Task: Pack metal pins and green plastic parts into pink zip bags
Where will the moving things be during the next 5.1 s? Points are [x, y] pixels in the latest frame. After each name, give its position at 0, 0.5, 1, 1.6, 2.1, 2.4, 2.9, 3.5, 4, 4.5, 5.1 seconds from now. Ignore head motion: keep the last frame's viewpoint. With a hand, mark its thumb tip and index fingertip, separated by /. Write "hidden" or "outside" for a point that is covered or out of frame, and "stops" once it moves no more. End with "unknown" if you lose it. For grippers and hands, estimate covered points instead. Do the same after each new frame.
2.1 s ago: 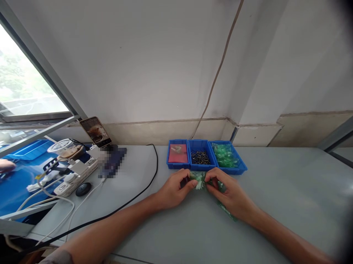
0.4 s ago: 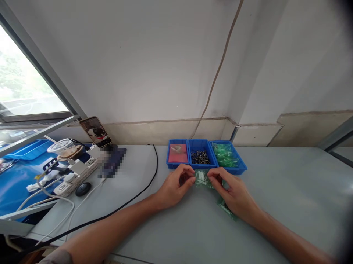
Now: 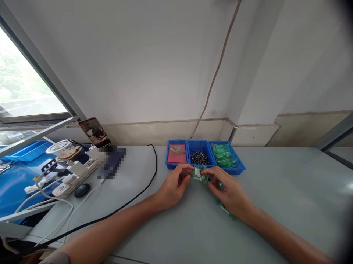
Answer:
green zip bag of metal pins: [199, 175] [201, 182] [220, 166] [224, 160] [222, 160] [222, 161] hidden hidden hidden hidden hidden
left hand: [190, 176]/[193, 170] [197, 183]/[196, 184] [194, 180]/[194, 179] [194, 181]/[195, 181] stops
right hand: [210, 180]/[202, 176] [205, 184]/[203, 183] [222, 166]/[218, 166] [233, 159]/[227, 158] [226, 161]/[223, 162] [218, 163]/[221, 163] [216, 163]/[221, 164] [216, 165]/[217, 161] [219, 163]/[219, 158] [215, 166]/[214, 157] [214, 166]/[218, 148]

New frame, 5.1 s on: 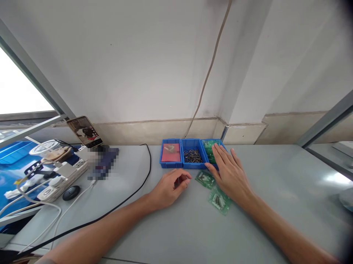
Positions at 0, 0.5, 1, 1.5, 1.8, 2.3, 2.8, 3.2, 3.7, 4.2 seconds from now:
green zip bag of metal pins: [206, 179] [206, 179] [203, 180] [201, 180] [202, 181] [199, 181] [201, 185] [201, 187] [204, 188] [202, 185]
green zip bag of metal pins: [220, 201] [220, 201] [220, 201] [214, 204] [212, 203] [210, 200] [210, 200] [210, 201] [209, 201] [197, 194]
left hand: [188, 181]/[190, 179] [189, 181]/[191, 181] [189, 181]/[191, 182] [189, 181]/[191, 182] [189, 181]/[191, 182] [189, 180]/[191, 182] [190, 182]/[191, 184] [193, 187]/[195, 190] [201, 217]/[206, 203] [196, 195]/[190, 192]
right hand: [207, 164]/[211, 146] [207, 164]/[209, 150] [200, 181]/[202, 183] [199, 182]/[199, 181] [198, 184]/[198, 177] [199, 178]/[201, 180] [200, 177]/[201, 181] [199, 178]/[204, 184] [202, 174]/[208, 183] [201, 174]/[208, 185]

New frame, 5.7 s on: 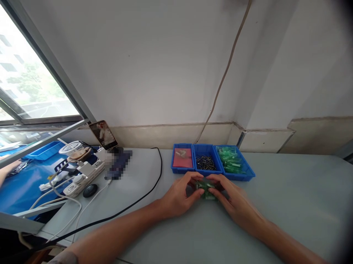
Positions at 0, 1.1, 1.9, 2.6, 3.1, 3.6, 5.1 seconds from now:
green zip bag of metal pins: [207, 194] [205, 190] [205, 188] [205, 194] [204, 207] stops
left hand: [203, 193]/[203, 177] [203, 192]/[200, 191] [203, 192]/[199, 189] [205, 189]/[194, 195] [207, 192]/[194, 198] [203, 188]/[200, 191] [206, 188]/[187, 194]
right hand: [211, 187]/[206, 182] [212, 188]/[213, 197] [214, 188]/[213, 190] [214, 185]/[213, 189] [213, 185]/[213, 187] [211, 186]/[209, 184] [210, 188]/[217, 192]

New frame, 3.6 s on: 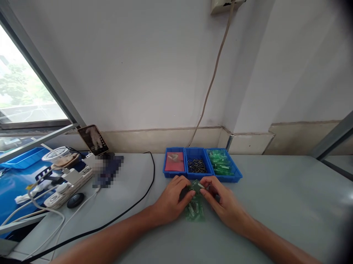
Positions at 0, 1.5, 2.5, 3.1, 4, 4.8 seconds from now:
left hand: [193, 191]/[191, 194] [196, 191]/[178, 198] [195, 186]/[178, 195] [189, 178]/[179, 189] [195, 186]/[184, 195] [196, 189]/[187, 196]
right hand: [202, 189]/[200, 187] [200, 190]/[207, 194] [201, 188]/[210, 193] [200, 185]/[209, 191] [198, 190]/[210, 197] [197, 189]/[206, 198]

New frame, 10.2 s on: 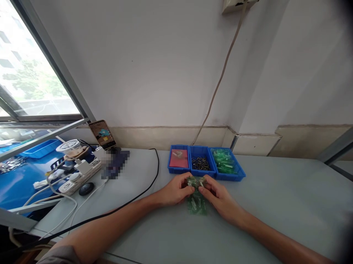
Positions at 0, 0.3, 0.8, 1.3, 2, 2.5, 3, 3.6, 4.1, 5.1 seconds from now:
right hand: [199, 186]/[204, 192] [199, 185]/[203, 192] [199, 186]/[204, 192] [199, 186]/[203, 192] [199, 186]/[204, 192] [199, 186]/[202, 192] [199, 186]/[202, 192] [199, 187]/[202, 193] [199, 187]/[201, 192] [204, 185]/[212, 195]

